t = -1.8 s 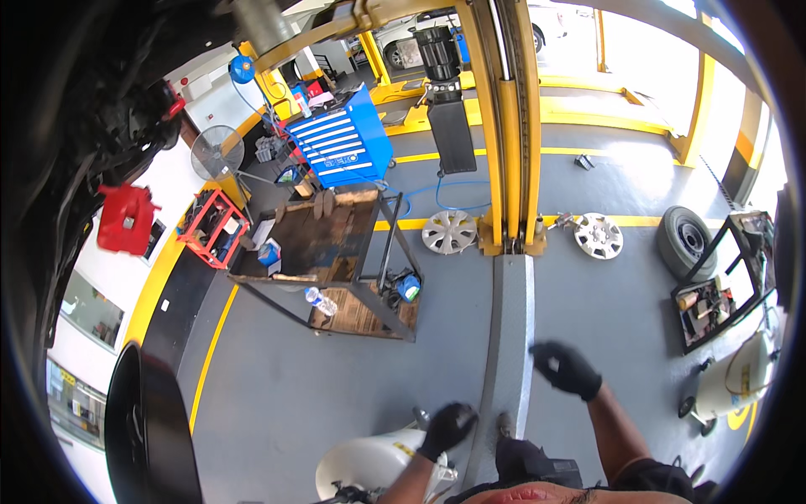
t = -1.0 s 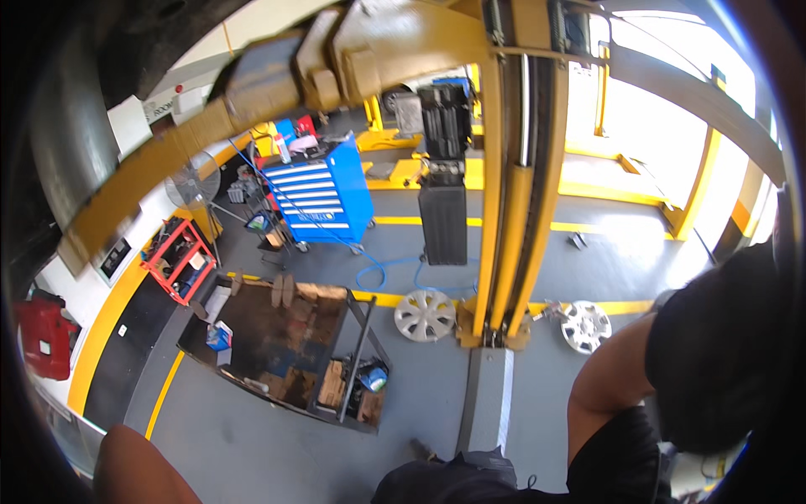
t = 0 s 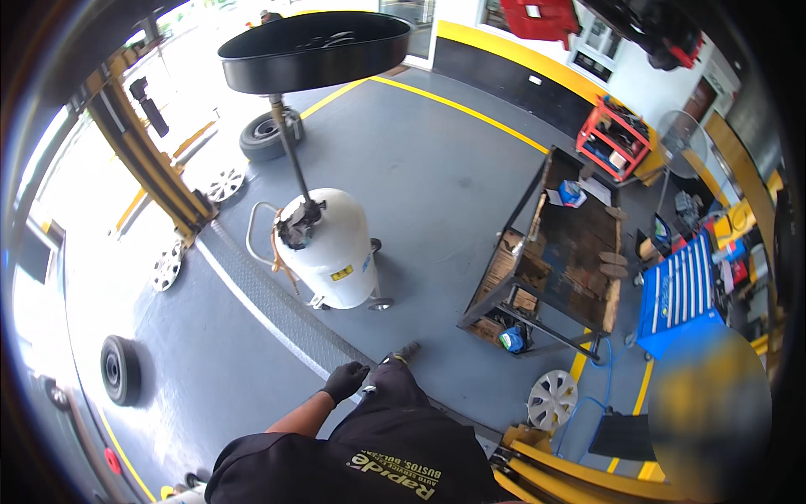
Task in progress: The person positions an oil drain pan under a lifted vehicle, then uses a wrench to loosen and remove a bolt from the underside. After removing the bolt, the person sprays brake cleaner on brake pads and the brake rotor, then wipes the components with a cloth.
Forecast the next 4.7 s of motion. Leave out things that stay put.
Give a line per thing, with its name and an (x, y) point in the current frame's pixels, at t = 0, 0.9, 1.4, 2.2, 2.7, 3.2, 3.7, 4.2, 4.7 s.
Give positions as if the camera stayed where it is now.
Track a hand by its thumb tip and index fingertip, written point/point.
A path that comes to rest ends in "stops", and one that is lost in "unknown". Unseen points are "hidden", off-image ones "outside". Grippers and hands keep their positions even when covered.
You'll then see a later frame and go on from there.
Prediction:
left hand: (368, 369)/(363, 373) (338, 281)/(335, 268) (297, 183)/(290, 163) outside outside outside outside outside outside

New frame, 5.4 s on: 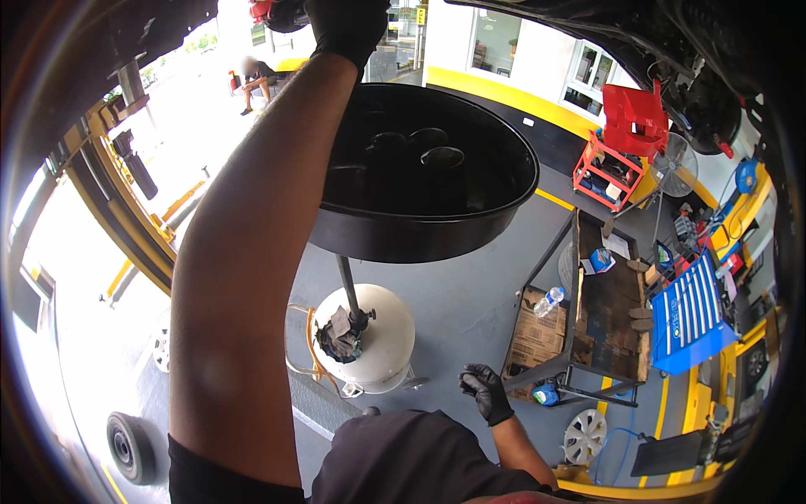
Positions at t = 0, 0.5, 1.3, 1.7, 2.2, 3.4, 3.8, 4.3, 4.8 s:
right hand: (467, 377)/(467, 368) (464, 372)/(464, 364) (462, 371)/(462, 364) (465, 375)/(465, 369) (459, 372)/(458, 367) (456, 374)/(454, 370) (455, 377)/(454, 371) (451, 381)/(451, 375) (452, 384)/(451, 379)

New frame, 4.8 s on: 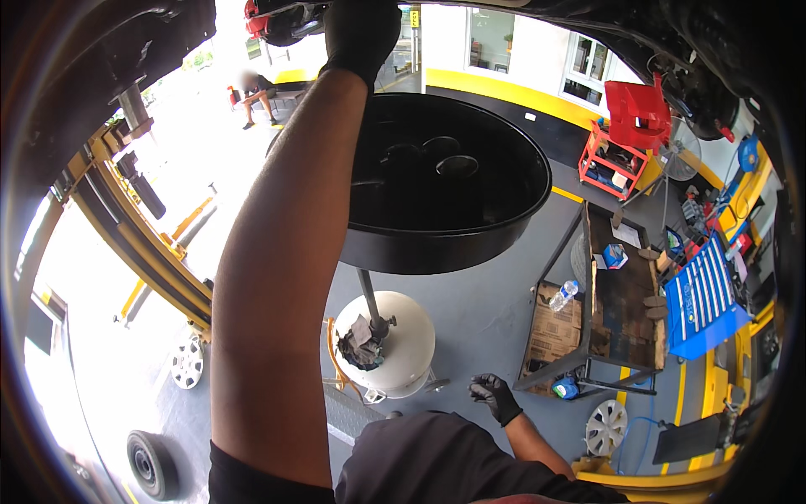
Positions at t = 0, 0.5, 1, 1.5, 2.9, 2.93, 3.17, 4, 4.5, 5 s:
black metal utility cart: (607, 302) (607, 302) (607, 302) (607, 302) (607, 302) (607, 302) (607, 302) (579, 308) (590, 286) (590, 286)
left hand: outside outside outside (343, 28)/(345, 21) (468, 398)/(470, 396) (486, 398)/(487, 395) (594, 389)/(592, 378) (548, 385)/(546, 379) (595, 365)/(589, 364) (693, 283)/(693, 278)
right hand: (475, 384)/(474, 380) (478, 382)/(475, 379) (477, 383)/(475, 380) (473, 384)/(472, 382) (537, 427)/(538, 437) (547, 425)/(549, 434) (629, 400)/(644, 399) (624, 394)/(625, 396) (670, 366)/(670, 369) (707, 309)/(706, 311)

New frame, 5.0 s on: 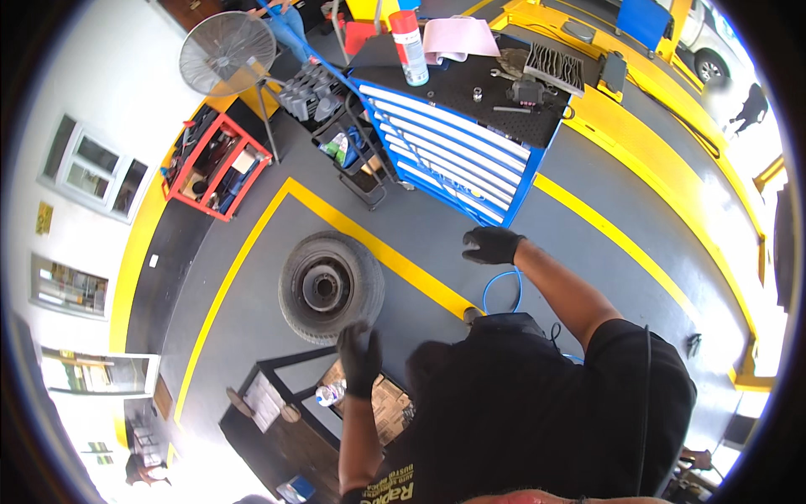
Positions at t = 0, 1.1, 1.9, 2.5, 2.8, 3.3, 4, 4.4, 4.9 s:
blue tool chest drawer: (445, 131) (435, 142) (420, 163) (411, 179) (407, 179) (410, 181) (401, 157) (397, 129) (413, 118)
silver offset ring wrench: hidden hidden (489, 195) (483, 227) (488, 233) (490, 233) (516, 228) (696, 314) (406, 189)
left hand: (374, 334)/(366, 326) (372, 130)/(369, 121) (354, 152)/(345, 148) (339, 169)/(334, 165) (337, 168)/(333, 168) (340, 165)/(336, 166) (354, 146)/(349, 144) (366, 156)/(365, 146) (418, 147)/(429, 161)
right hand: (466, 256)/(470, 245) (520, 179)/(519, 179) (460, 235)/(454, 254) (494, 184)/(503, 176) (500, 192)/(505, 184) (512, 196)/(509, 193) (566, 213)/(572, 205) (601, 318)/(614, 322) (368, 231)/(376, 230)

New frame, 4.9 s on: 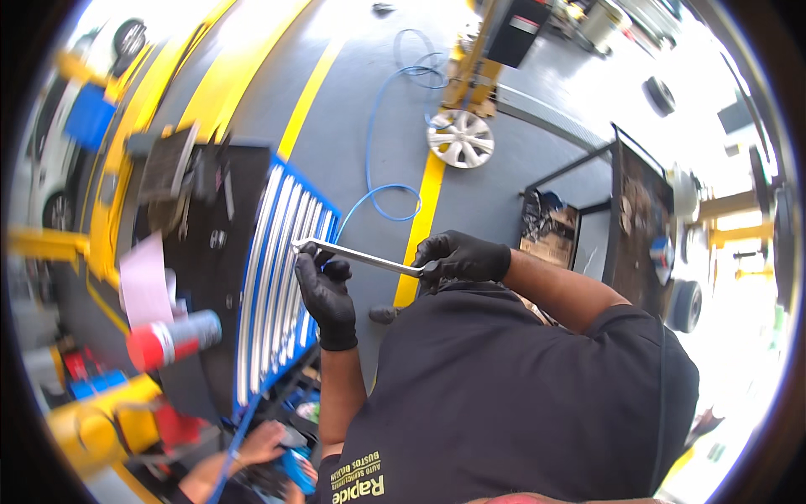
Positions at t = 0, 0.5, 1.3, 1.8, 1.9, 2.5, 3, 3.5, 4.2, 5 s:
silver offset ring wrench: (359, 257) (553, 153) (662, 134) (662, 146) (654, 144) (651, 118) (678, 158) (770, 183) hidden hidden
left hand: (303, 261)/(315, 245) (563, 112)/(558, 95) unknown
right hand: (427, 273)/(419, 269) (541, 199)/(534, 195) (651, 134)/(644, 133) (652, 135)/(647, 136) (642, 129)/(638, 130) (644, 103)/(641, 108) (676, 147)/(674, 152) (752, 169)/(756, 178) unknown

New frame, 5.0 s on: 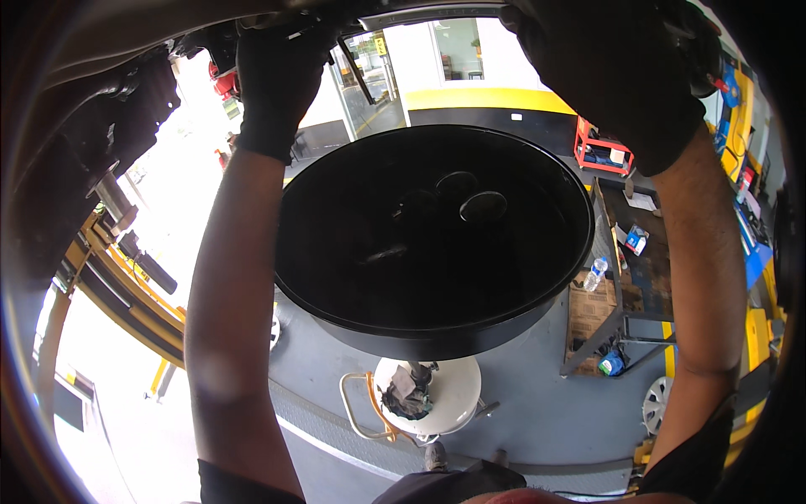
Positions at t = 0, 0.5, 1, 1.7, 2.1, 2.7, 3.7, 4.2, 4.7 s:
silver offset ring wrench: (428, 15) (435, 37) (419, 58) (437, 38) (425, 11) hidden hidden hidden hidden
left hand: (332, 19)/(331, 4) (327, 35)/(347, 20) (347, 29)/(329, 27) (356, 18)/(341, 27) (356, 15)/(342, 16) (363, 13)/(345, 5) outside (341, 7)/(291, 0) (355, 10)/(328, 25)
right hand: (533, 9)/outside (501, 63)/(508, 55) (470, 99)/(462, 97) (512, 68)/(508, 51) (521, 4)/outside outside (570, 67)/(558, 41) unknown

